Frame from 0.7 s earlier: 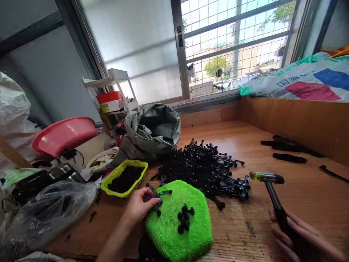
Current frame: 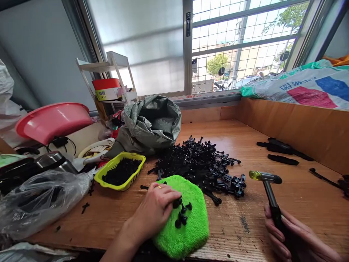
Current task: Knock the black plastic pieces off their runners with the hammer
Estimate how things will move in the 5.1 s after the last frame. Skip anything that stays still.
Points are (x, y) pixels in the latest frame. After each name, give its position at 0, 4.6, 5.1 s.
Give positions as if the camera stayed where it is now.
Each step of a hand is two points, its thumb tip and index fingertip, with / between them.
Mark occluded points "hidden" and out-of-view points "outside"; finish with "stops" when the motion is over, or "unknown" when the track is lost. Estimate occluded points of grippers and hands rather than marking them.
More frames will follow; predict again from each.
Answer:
black branched plastic runner: (148, 188) (157, 186) (159, 188)
left hand: (172, 202)/(184, 199) (161, 183)/(160, 180) (162, 185)/(162, 181)

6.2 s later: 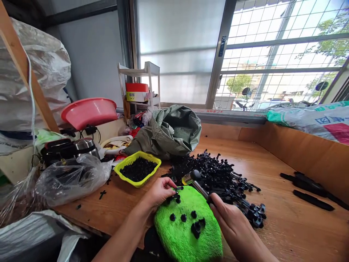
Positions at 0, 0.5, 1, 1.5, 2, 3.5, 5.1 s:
small hammer with yellow and black tips: (202, 191) (197, 196) (202, 207) (206, 215) (199, 211) (221, 226) (243, 223)
black branched plastic runner: (174, 194) (173, 194) (168, 199) (170, 203) (169, 203) (174, 219) (183, 194)
left hand: (177, 193)/(176, 189) (176, 195)/(172, 189) (170, 196)/(163, 184) (171, 202)/(163, 189) (170, 202)/(164, 187) (177, 211)/(179, 212) (186, 193)/(180, 187)
right hand: (207, 205)/(207, 214) (206, 209)/(204, 215) (215, 221)/(210, 225) (221, 234)/(211, 226) (210, 231)/(203, 236) (238, 250)/(231, 257) (256, 238)/(241, 235)

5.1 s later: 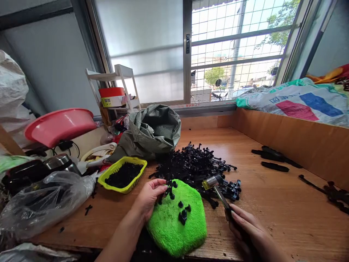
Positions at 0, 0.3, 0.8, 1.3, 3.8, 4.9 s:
small hammer with yellow and black tips: (224, 201) (226, 200) (226, 199) (215, 199) (262, 202) (262, 202)
black branched plastic runner: hidden hidden hidden hidden (158, 173) (132, 203)
left hand: (171, 188)/(166, 183) (176, 186)/(170, 180) (174, 187)/(168, 184) (178, 187)/(165, 186) (176, 174)/(180, 172) (119, 211)/(129, 203)
right hand: (233, 210)/(224, 212) (231, 210)/(226, 215) (235, 211)/(228, 214) (226, 212)/(218, 208) (268, 215)/(263, 219) (268, 214)/(261, 217)

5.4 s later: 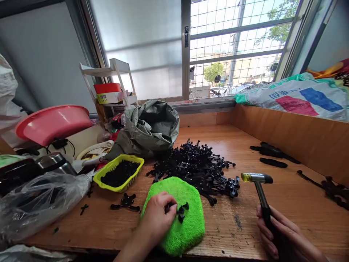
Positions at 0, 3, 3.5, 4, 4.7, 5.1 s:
small hammer with yellow and black tips: (263, 199) hidden hidden (211, 203) (197, 207) (191, 209)
black branched plastic runner: (126, 203) (165, 205) (168, 207) stops
left hand: (173, 206)/(178, 211) (170, 204)/(167, 195) (170, 204)/(171, 198) (170, 206)/(173, 198) stops

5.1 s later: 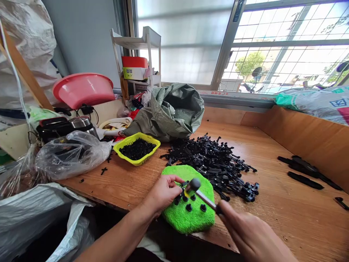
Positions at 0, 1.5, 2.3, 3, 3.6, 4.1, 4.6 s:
small hammer with yellow and black tips: (207, 201) (224, 200) (213, 200) (234, 210) (226, 204) (216, 216) (214, 213)
black branched plastic runner: (181, 192) (191, 186) (190, 185) (178, 208) (179, 209) (180, 213) (179, 206)
left hand: (182, 192)/(187, 187) (196, 188)/(190, 176) (195, 188)/(191, 175) (184, 202)/(184, 205) (182, 202)/(184, 207) (181, 206)/(185, 209) (180, 198)/(178, 208)
right hand: (228, 214)/(214, 209) (238, 216)/(230, 221) (233, 218)/(224, 220) (252, 230)/(236, 219) (236, 228)/(226, 226) (235, 235)/(225, 233) (234, 229)/(224, 230)

